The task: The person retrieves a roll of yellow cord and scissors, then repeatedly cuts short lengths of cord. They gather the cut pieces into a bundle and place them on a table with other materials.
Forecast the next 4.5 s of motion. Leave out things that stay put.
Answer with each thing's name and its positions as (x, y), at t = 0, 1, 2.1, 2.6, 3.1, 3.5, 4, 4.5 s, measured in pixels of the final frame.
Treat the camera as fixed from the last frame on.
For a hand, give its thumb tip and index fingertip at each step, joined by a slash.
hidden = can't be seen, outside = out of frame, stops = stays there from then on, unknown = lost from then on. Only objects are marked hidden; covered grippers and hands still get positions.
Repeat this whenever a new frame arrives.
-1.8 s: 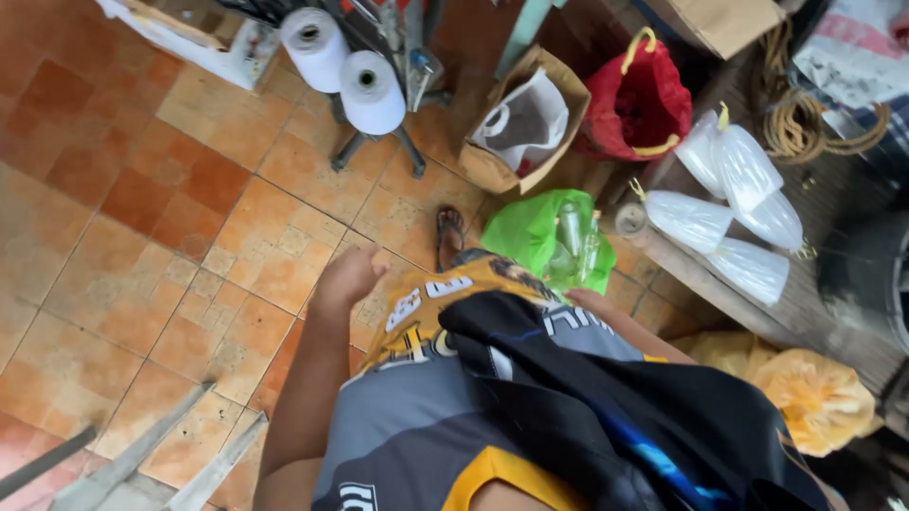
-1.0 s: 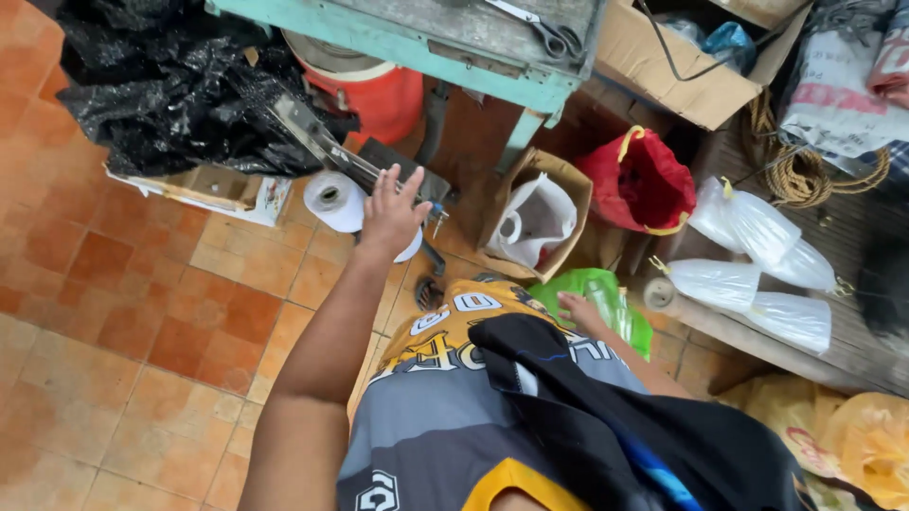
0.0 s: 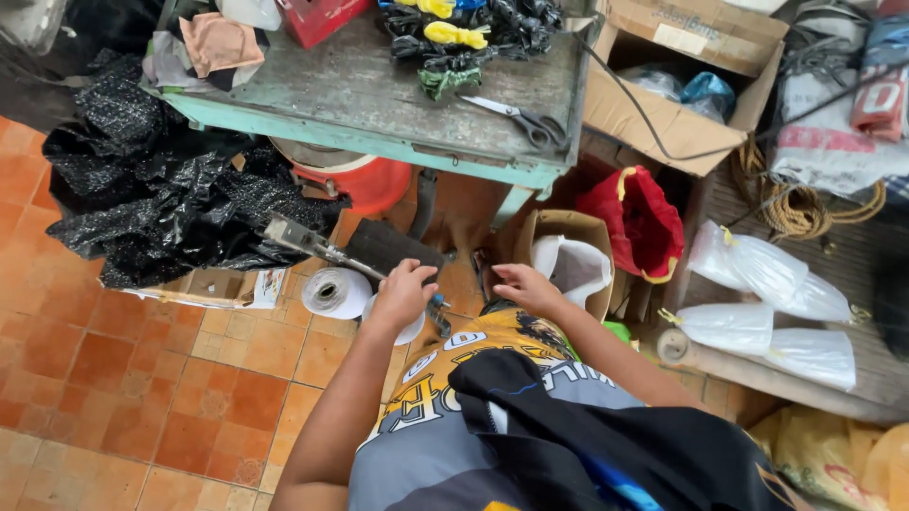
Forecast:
roll of yellow cord: hidden hidden outside outside (290, 266) outside outside outside
left hand: (434, 286)/(434, 271) (432, 82)/(411, 62) (431, 95)/(410, 78) (412, 87)/(386, 72) (282, 278)/(272, 283) outside outside outside
right hand: (493, 289)/(493, 267) outside outside outside (364, 251)/(347, 234) (343, 470)/(333, 491) outside outside

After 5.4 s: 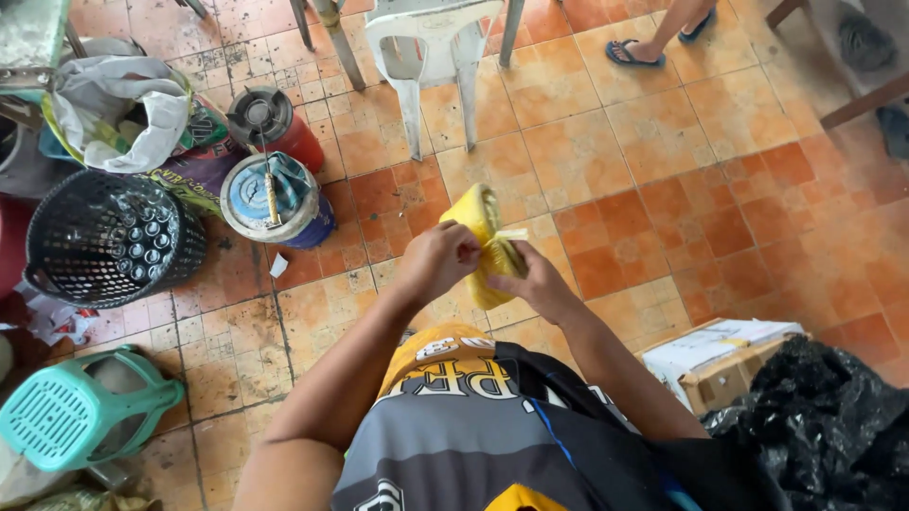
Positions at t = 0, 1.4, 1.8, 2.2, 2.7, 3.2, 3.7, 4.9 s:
roll of yellow cord: (483, 244) outside outside outside outside outside outside outside
left hand: (479, 258)/(472, 251) outside outside outside outside outside outside outside
right hand: (480, 281)/(492, 246) outside outside outside outside outside outside outside

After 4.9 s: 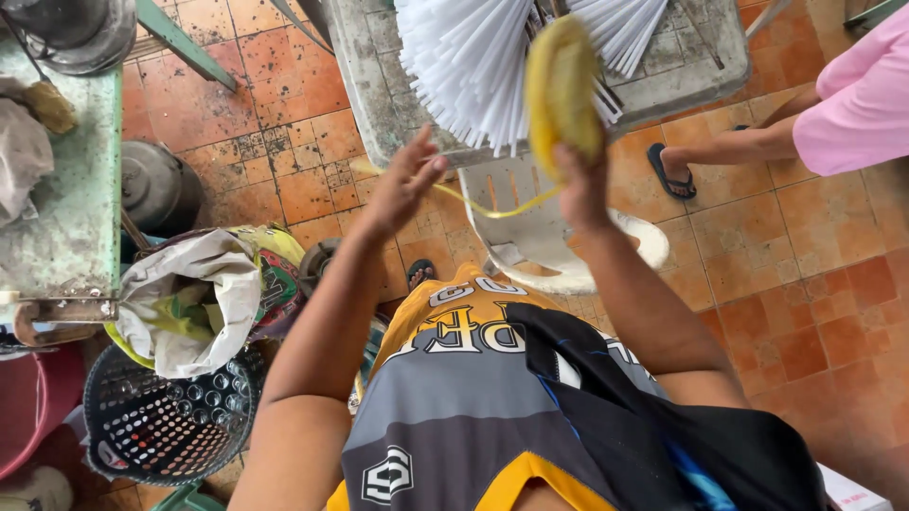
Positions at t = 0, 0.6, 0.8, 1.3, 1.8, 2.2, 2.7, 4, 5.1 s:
roll of yellow cord: (564, 99) (416, 143) (388, 158) (371, 131) (385, 133) (397, 117) (379, 111) (363, 15) (382, 16)
left hand: (453, 164)/(433, 130) (419, 137)/(418, 134) (391, 156)/(382, 146) (363, 136)/(363, 133) (377, 124)/(388, 111) (370, 84)/(381, 66) (385, 115)/(370, 131) (390, 56)/(369, 4) (715, 227)/(726, 217)
right hand: (564, 140)/(583, 107) (482, 222)/(484, 174) (547, 191)/(549, 166) (656, 169)/(661, 155) (760, 217)/(766, 212) (773, 228)/(777, 221) (769, 227)/(772, 220) (654, 272)/(656, 270) (649, 281)/(649, 271)

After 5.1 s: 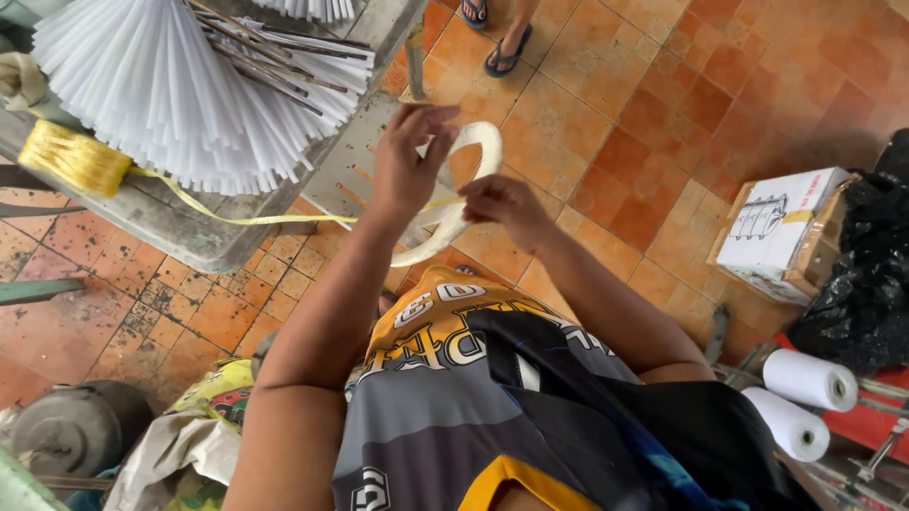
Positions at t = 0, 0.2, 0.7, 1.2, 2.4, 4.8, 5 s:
scissors with black and red handles: hidden hidden hidden outside (157, 363) (93, 286) (63, 235)
left hand: (452, 127)/(456, 109) (463, 87)/(459, 69) outside/(461, 25) outside (170, 307)/(174, 314) (145, 319)/(134, 287) (77, 258)/(78, 231)
right hand: (468, 201)/(464, 192) (468, 211)/(459, 198) (465, 224)/(464, 229) (471, 223)/(467, 220) (321, 281)/(291, 267) (35, 55)/(30, 56) (36, 164)/(59, 171)

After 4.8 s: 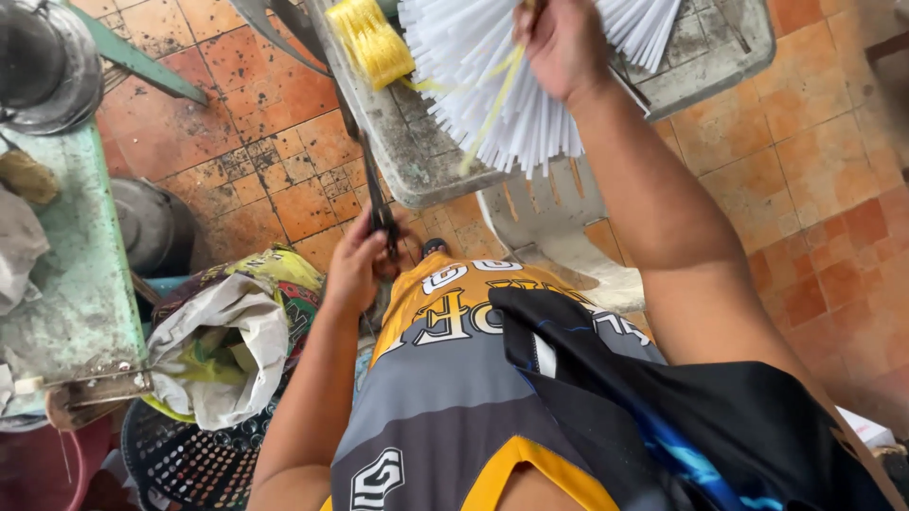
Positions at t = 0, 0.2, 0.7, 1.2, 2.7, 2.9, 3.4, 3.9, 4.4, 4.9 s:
scissors with black and red handles: (372, 187) (415, 148) (410, 115) (452, 126) (431, 143) stops
cut lengths of yellow cord: hidden hidden hidden hidden (533, 108) (547, 97) (554, 73) (556, 66) (550, 64) (510, 78)
left hand: (385, 239)/(379, 200) (399, 168)/(402, 140) (428, 129)/(406, 96) (448, 181)/(472, 156) (437, 168)/(429, 171) (409, 111)/(412, 122) (502, 90)/(515, 68) (476, 64)/(483, 56) (470, 66)/(479, 52) (474, 84)/(481, 78)
right hand: outside (456, 87)/(436, 87) (462, 41)/(444, 31) (486, 37)/(495, 24) (595, 40)/(587, 50) (615, 32)/(612, 42) (641, 39)/(638, 45) (624, 64)/(631, 59) (626, 61)/(630, 58) (589, 87)/(631, 58)

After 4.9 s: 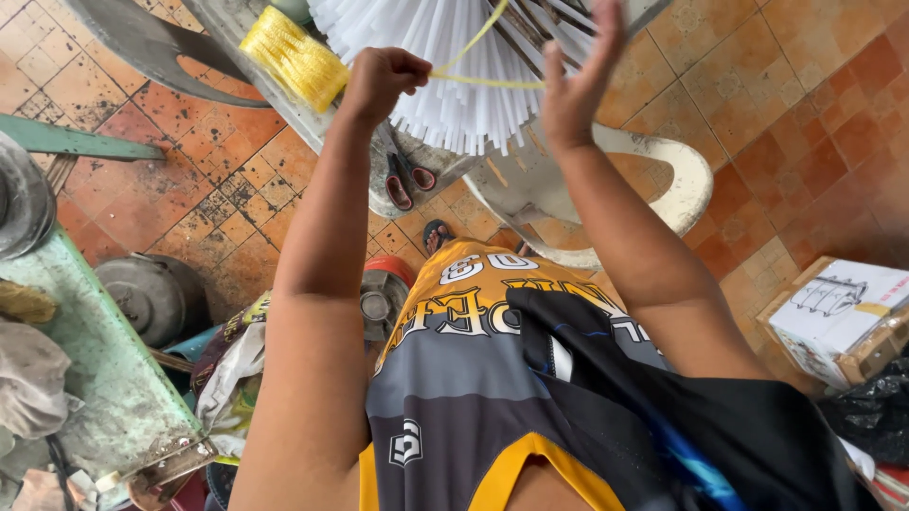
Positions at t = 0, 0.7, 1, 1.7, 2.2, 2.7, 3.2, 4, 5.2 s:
roll of yellow cord: (294, 58) (294, 58) (294, 58) (294, 58) (294, 58) (294, 58) (294, 58) (294, 58) (271, 34)
scissors with black and red handles: (396, 156) (391, 146) (391, 154) (419, 183) (414, 156) (412, 165) (415, 160) (372, 152) (346, 136)
cut lengths of yellow cord: (462, 61) (497, 142) (502, 160) (500, 184) (503, 190) (505, 191) (513, 188) (578, 153) (365, 42)
left hand: (426, 79)/(431, 70) (416, 164)/(393, 146) (398, 186)/(373, 157) (423, 224)/(431, 194) (411, 200)/(423, 162) (408, 207)/(418, 170) (422, 194)/(421, 153) (368, 162)/(371, 155) (319, 60)/(297, 26)
right hand: (549, 51)/(587, 8) (453, 109)/(448, 117) (451, 122)/(445, 132) (454, 150)/(446, 156) (451, 151)/(445, 158) (454, 152)/(444, 156) (466, 154)/(454, 159) (563, 114)/(546, 119) (350, 18)/(344, 23)

